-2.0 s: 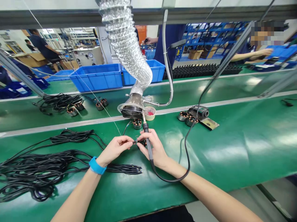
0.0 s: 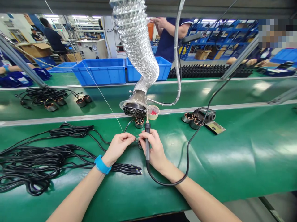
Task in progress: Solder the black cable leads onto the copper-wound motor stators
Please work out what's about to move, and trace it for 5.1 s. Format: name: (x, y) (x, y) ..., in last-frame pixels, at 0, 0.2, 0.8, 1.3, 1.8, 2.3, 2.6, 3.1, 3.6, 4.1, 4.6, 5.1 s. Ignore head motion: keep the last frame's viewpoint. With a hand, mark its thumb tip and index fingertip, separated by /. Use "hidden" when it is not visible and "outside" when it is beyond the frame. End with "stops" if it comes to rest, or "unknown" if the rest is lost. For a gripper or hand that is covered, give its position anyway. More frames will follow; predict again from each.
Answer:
soldering iron: (148, 142) (157, 141) (163, 145) (164, 143) (164, 143) (158, 145) (146, 141) (146, 142) (157, 141) (165, 148) (166, 147) (168, 145)
right hand: (142, 139)/(139, 135) (150, 135)/(146, 126) (152, 139)/(146, 140) (156, 137)/(149, 137) (154, 137)/(148, 137) (149, 138)/(144, 135) (142, 139)/(136, 132) (142, 139)/(136, 132) (150, 137)/(147, 134) (154, 141)/(149, 144) (155, 140)/(150, 142) (158, 138)/(152, 140)

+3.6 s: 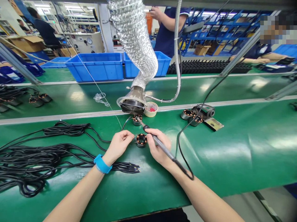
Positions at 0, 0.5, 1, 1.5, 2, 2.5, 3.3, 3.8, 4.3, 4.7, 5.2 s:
soldering iron: (156, 139) (164, 146) (165, 145) (167, 143) (166, 143) (149, 140) (145, 141) (144, 142) (148, 138) (149, 139) (167, 150)
right hand: (149, 135)/(145, 132) (152, 139)/(147, 142) (154, 137)/(148, 140) (156, 136)/(150, 138) (156, 136)/(150, 137) (143, 136)/(138, 130) (140, 138)/(134, 131) (140, 141)/(134, 132) (142, 137)/(138, 129) (141, 137)/(139, 129) (156, 138)/(149, 143)

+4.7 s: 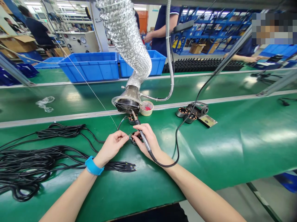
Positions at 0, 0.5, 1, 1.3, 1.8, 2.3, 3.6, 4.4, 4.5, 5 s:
soldering iron: (143, 138) (160, 147) (159, 155) (160, 151) (162, 146) (161, 147) (140, 141) stops
right hand: (136, 136)/(134, 128) (150, 136)/(144, 141) (149, 143)/(142, 150) (149, 140)/(142, 148) (154, 136)/(145, 144) (154, 135)/(144, 142) (136, 142)/(129, 132) stops

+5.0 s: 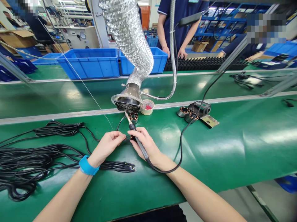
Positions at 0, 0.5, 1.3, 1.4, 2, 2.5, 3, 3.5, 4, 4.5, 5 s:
soldering iron: (139, 143) (138, 145) (156, 147) (158, 146) (161, 146) (158, 145) (159, 145) (155, 143) (152, 144) (151, 143) (148, 145)
copper-wound motor stator: (133, 138) (133, 142) (195, 163) (207, 164) (178, 139) (146, 130) (117, 121) (114, 95) (71, 101) stops
copper-wound motor stator: (133, 118) (133, 118) (133, 118) (133, 118) (135, 119) (138, 120) (109, 114) (110, 92) (68, 95) stops
bundled black cable: (59, 129) (57, 131) (88, 130) (88, 131) (69, 133) (65, 132) (62, 131) (56, 130) (64, 128) (60, 113) (26, 101)
thin solder wire: (107, 120) (109, 121) (117, 115) (119, 111) (120, 104) (116, 103) (73, 102) (90, 88) (40, 92) (50, 96) (50, 105)
left hand: (127, 135)/(125, 142) (129, 135)/(129, 142) (132, 139)/(127, 137) (135, 136)/(130, 136) (135, 128)/(138, 126) (136, 131)/(136, 130) (113, 123)/(108, 124) (114, 97)/(110, 95) (67, 119)/(74, 115) (50, 115)/(56, 109) (35, 139)/(44, 134)
right hand: (134, 141)/(128, 132) (135, 140)/(129, 135) (151, 140)/(149, 133) (154, 140)/(151, 133) (157, 140)/(155, 133) (154, 137)/(151, 131) (155, 137)/(152, 132) (154, 135)/(150, 131) (146, 136)/(144, 131) (146, 135)/(142, 130) (140, 136)/(139, 132)

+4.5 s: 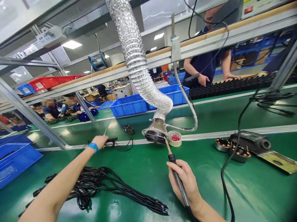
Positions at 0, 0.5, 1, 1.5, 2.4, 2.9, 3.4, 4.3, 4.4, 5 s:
soldering iron: (178, 179) (175, 180) (174, 180) (174, 180) (176, 185) (210, 195) (247, 163) (189, 186) (188, 186) (182, 182)
copper-wound motor stator: (240, 154) (240, 154) (240, 154) (240, 154) (240, 154) (240, 154) (235, 153) (180, 174) (180, 175) (173, 175)
bundled black cable: (107, 143) (74, 138) stops
bundled black cable: hidden hidden (87, 172) (99, 157) (102, 162) hidden hidden (99, 160) stops
thin solder wire: (105, 131) (104, 137) (94, 143) (96, 137) (120, 150) hidden hidden (134, 151) (133, 152) (135, 149)
left hand: (103, 144)/(106, 140) (93, 161)/(98, 158) (77, 180)/(92, 168) (89, 160)/(95, 154) (120, 177)/(125, 177) unknown
right hand: (172, 169)/(167, 162) (167, 170)/(164, 164) (165, 169)/(162, 163) (167, 170)/(163, 164) (171, 175)/(163, 168) (200, 184)/(193, 174) (246, 160)/(234, 152) (183, 183)/(177, 175) (176, 182)/(173, 173) (172, 181)/(169, 170)

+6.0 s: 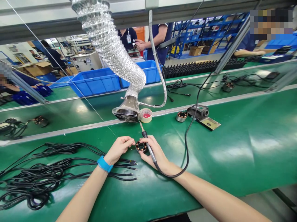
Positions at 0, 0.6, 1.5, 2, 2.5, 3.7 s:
soldering iron: (149, 148) (150, 149) (149, 148) (151, 146) (145, 149) (142, 151)
copper-wound motor stator: (142, 146) (141, 147) (141, 146) (139, 145) (133, 147) (139, 152)
thin solder wire: (109, 128) (107, 130) (105, 130) (111, 133) (106, 129) (110, 131)
left hand: (137, 139)/(136, 145) (134, 147)/(135, 151) (129, 150)/(127, 155) (129, 159)/(126, 160) (129, 149)/(129, 153) (132, 152)/(125, 158)
right hand: (142, 151)/(140, 142) (142, 151)/(140, 142) (141, 151)/(140, 142) (140, 148)/(141, 140) (136, 153)/(135, 142) (130, 152)/(132, 143)

